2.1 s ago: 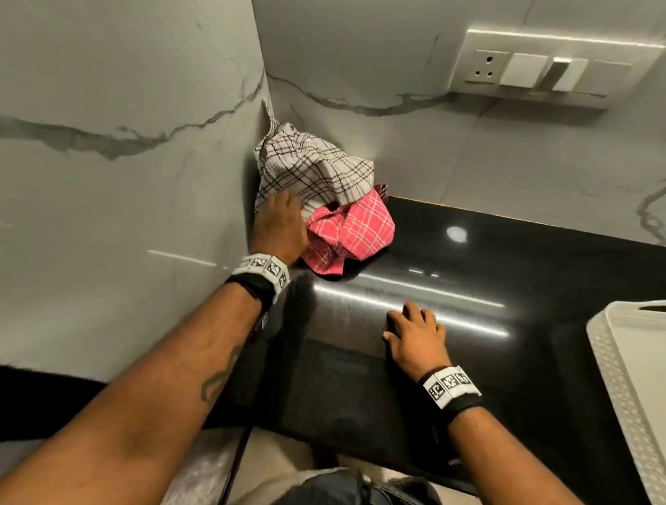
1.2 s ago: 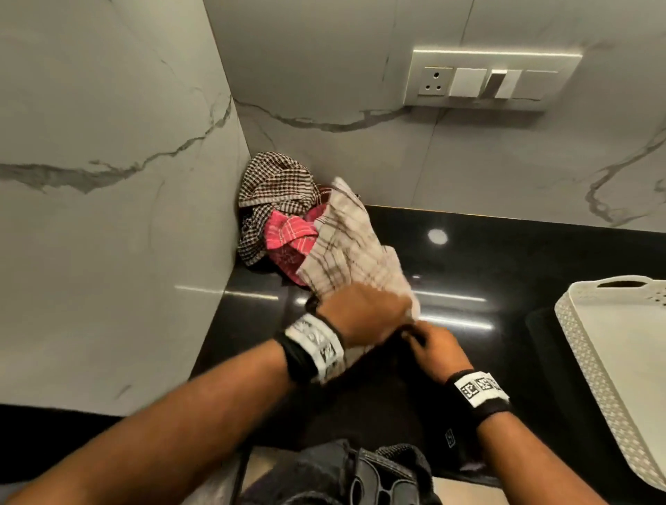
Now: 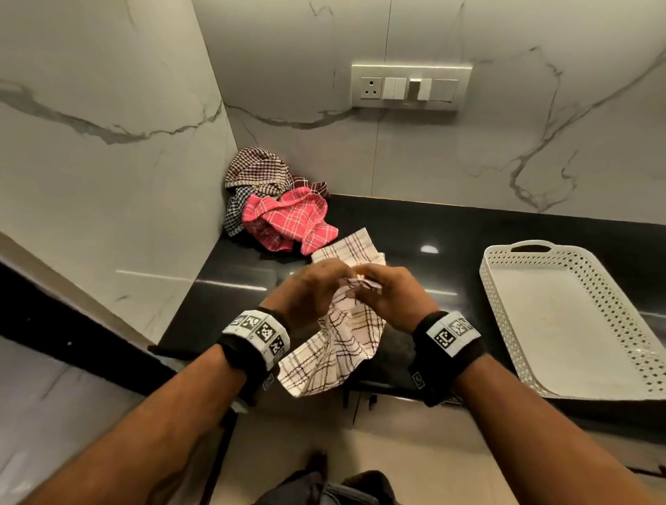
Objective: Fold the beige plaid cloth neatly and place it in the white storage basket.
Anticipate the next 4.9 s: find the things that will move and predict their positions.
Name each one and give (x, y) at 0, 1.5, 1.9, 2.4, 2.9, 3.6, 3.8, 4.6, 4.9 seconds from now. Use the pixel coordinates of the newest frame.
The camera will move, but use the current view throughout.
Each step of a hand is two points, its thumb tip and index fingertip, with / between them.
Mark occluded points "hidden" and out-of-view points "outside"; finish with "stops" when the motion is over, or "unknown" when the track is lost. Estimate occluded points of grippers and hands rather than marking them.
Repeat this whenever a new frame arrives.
beige plaid cloth: (338, 323) (346, 209) (337, 332) (339, 345) (337, 341) (346, 330) (342, 327) (341, 312) (341, 312)
left hand: (344, 286)/(354, 279) (203, 189)/(210, 176) (217, 359)/(230, 366) (248, 292)/(246, 306) (260, 291)/(257, 290) (273, 270)/(267, 274) (269, 269)/(262, 272) (309, 299)/(308, 273) (300, 296)/(295, 270)
right hand: (349, 293)/(345, 269) (481, 182)/(482, 177) (455, 388)/(446, 384) (428, 306)/(428, 308) (433, 304)/(429, 305) (444, 300)/(440, 300) (440, 299)/(437, 298) (361, 295)/(377, 274) (380, 293)/(401, 273)

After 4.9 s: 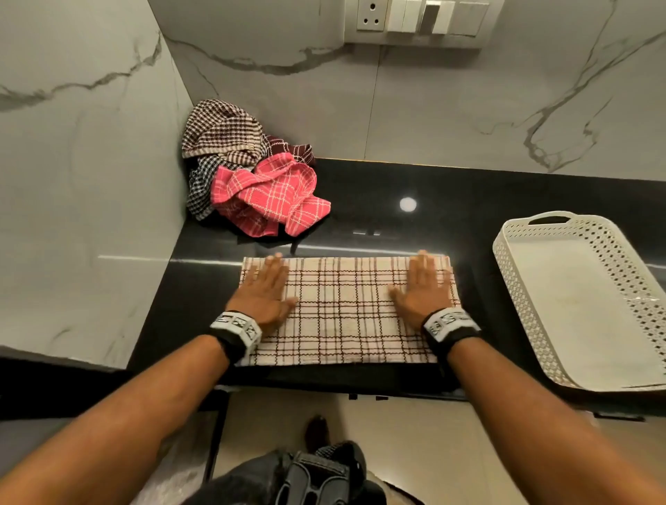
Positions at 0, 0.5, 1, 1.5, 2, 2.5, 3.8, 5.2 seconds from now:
beige plaid cloth: (346, 309) (349, 315) (353, 317) (357, 304) (388, 262) (392, 268) (398, 317) (397, 314)
left hand: (296, 295)/(286, 262) (280, 333)/(265, 298) (281, 356)/(267, 319) (272, 307)/(288, 278) (344, 329)/(350, 322) (343, 374)/(341, 348) (360, 264)/(358, 260) (378, 341)/(372, 304)
right hand: (389, 285)/(409, 258) (417, 323)/(437, 294) (431, 355)/(444, 320) (392, 301)/(400, 291) (379, 231)/(380, 204) (418, 380)/(423, 361) (452, 273)/(448, 271) (412, 342)/(414, 309)

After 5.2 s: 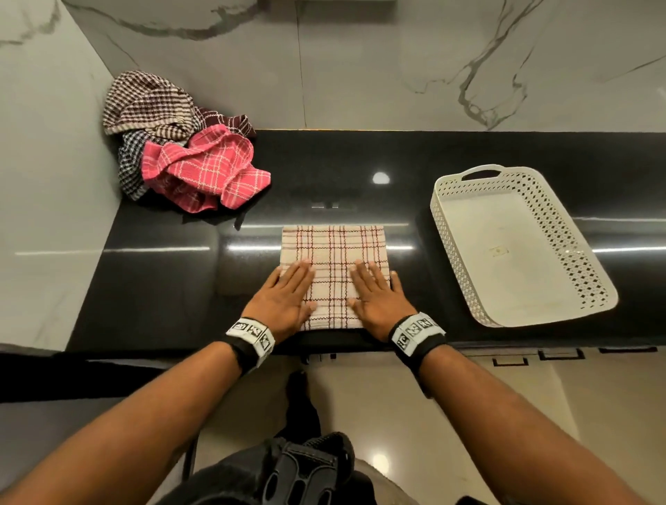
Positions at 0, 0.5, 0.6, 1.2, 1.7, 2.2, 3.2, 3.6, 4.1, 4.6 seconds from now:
beige plaid cloth: (334, 275) (335, 275) (335, 277) (332, 304) (333, 295) (332, 292) (323, 289) (323, 311) (322, 282) (326, 281)
left hand: (316, 301)/(311, 268) (330, 314)/(319, 277) (323, 327)/(306, 283) (283, 314)/(281, 313) (286, 279)/(273, 286) (324, 307)/(316, 276) (294, 357)/(309, 303) (299, 348)/(303, 333) (301, 274)/(294, 278) (318, 293)/(318, 261)
right hand: (350, 300)/(352, 269) (341, 316)/(354, 281) (347, 325)/(367, 285) (383, 309)/(376, 308) (382, 281)/(387, 290) (330, 315)/(336, 279) (333, 361)/(332, 300) (348, 348)/(335, 325) (340, 272)/(350, 279) (328, 289)/(335, 256)

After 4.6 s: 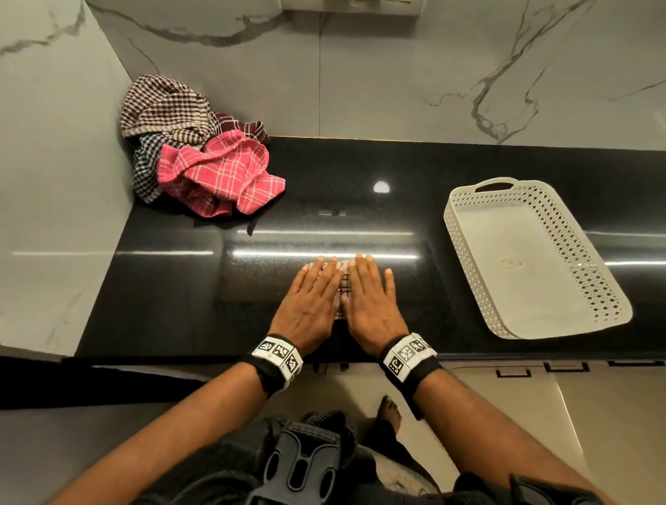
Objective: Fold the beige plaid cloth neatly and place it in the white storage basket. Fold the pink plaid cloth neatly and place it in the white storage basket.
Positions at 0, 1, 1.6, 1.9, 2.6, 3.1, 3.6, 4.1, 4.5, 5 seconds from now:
beige plaid cloth: (342, 289) (373, 301) (526, 295) (512, 293) (517, 299) (515, 293) stops
pink plaid cloth: (220, 174) (220, 174) (220, 174) (220, 174) (220, 174) (220, 174) (221, 167) (238, 208) (252, 219) (283, 220)
left hand: (335, 302)/(336, 269) (362, 304)/(358, 287) (511, 280)/(504, 266) (505, 277)/(492, 261) (501, 246)/(499, 226) (259, 218)/(260, 212) (254, 188)/(252, 194) (247, 223)/(247, 229) (157, 171)/(158, 177) (292, 200)/(281, 214)
right hand: (345, 297)/(352, 264) (395, 304)/(392, 292) (556, 303)/(553, 289) (546, 303)/(539, 293) (536, 286)/(538, 272) (326, 270)/(326, 243) (313, 267)/(316, 246) (282, 218)/(277, 218) (321, 187)/(320, 188) (286, 161)/(280, 163)

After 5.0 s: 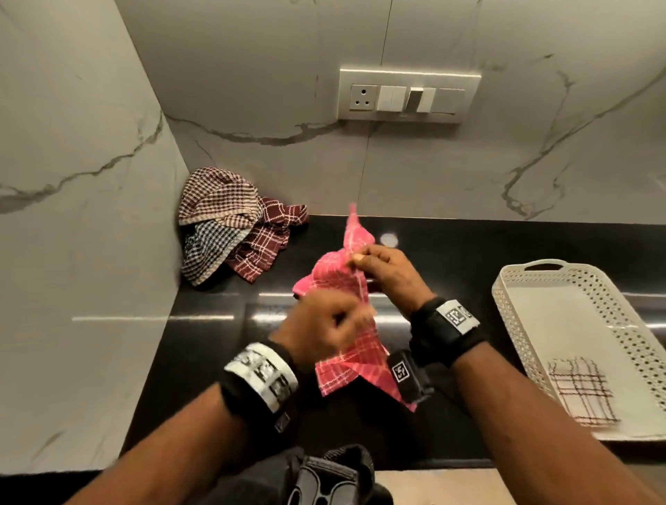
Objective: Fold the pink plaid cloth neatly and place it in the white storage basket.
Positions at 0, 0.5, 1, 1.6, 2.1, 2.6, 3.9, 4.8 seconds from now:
pink plaid cloth: (349, 318) (353, 332) (343, 283) (356, 186) (360, 370) (356, 377) (340, 352) (347, 349)
left hand: (371, 309)/(358, 322) (318, 273)/(322, 268) (271, 224)/(261, 226) (150, 128)/(151, 116) (225, 477)/(241, 475) (220, 363)/(223, 360) (276, 348)/(264, 315) (336, 376)/(328, 340)
right hand: (355, 263)/(349, 264) (367, 305)/(368, 295) (420, 259)/(424, 258) (539, 190)/(534, 186) (494, 433)/(482, 428) (468, 329)/(462, 329) (392, 325)/(409, 298) (343, 382)/(346, 345)

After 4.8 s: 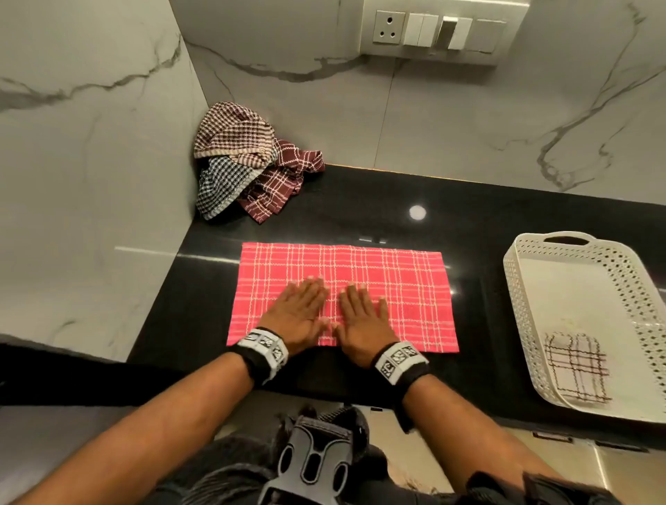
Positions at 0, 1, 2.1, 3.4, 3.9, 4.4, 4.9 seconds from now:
pink plaid cloth: (342, 296) (344, 297) (366, 303) (366, 325) (364, 323) (367, 324) (369, 331)
left hand: (327, 317)/(324, 284) (272, 304)/(270, 294) (301, 405)/(313, 388) (318, 275)/(321, 272) (357, 318)/(356, 286) (345, 345)/(343, 310) (351, 376)/(336, 331)
right hand: (333, 324)/(342, 292) (367, 298)/(389, 287) (412, 432)/(408, 399) (415, 275)/(412, 274) (369, 320)/(371, 287) (384, 351)/(394, 314) (388, 379)/(404, 332)

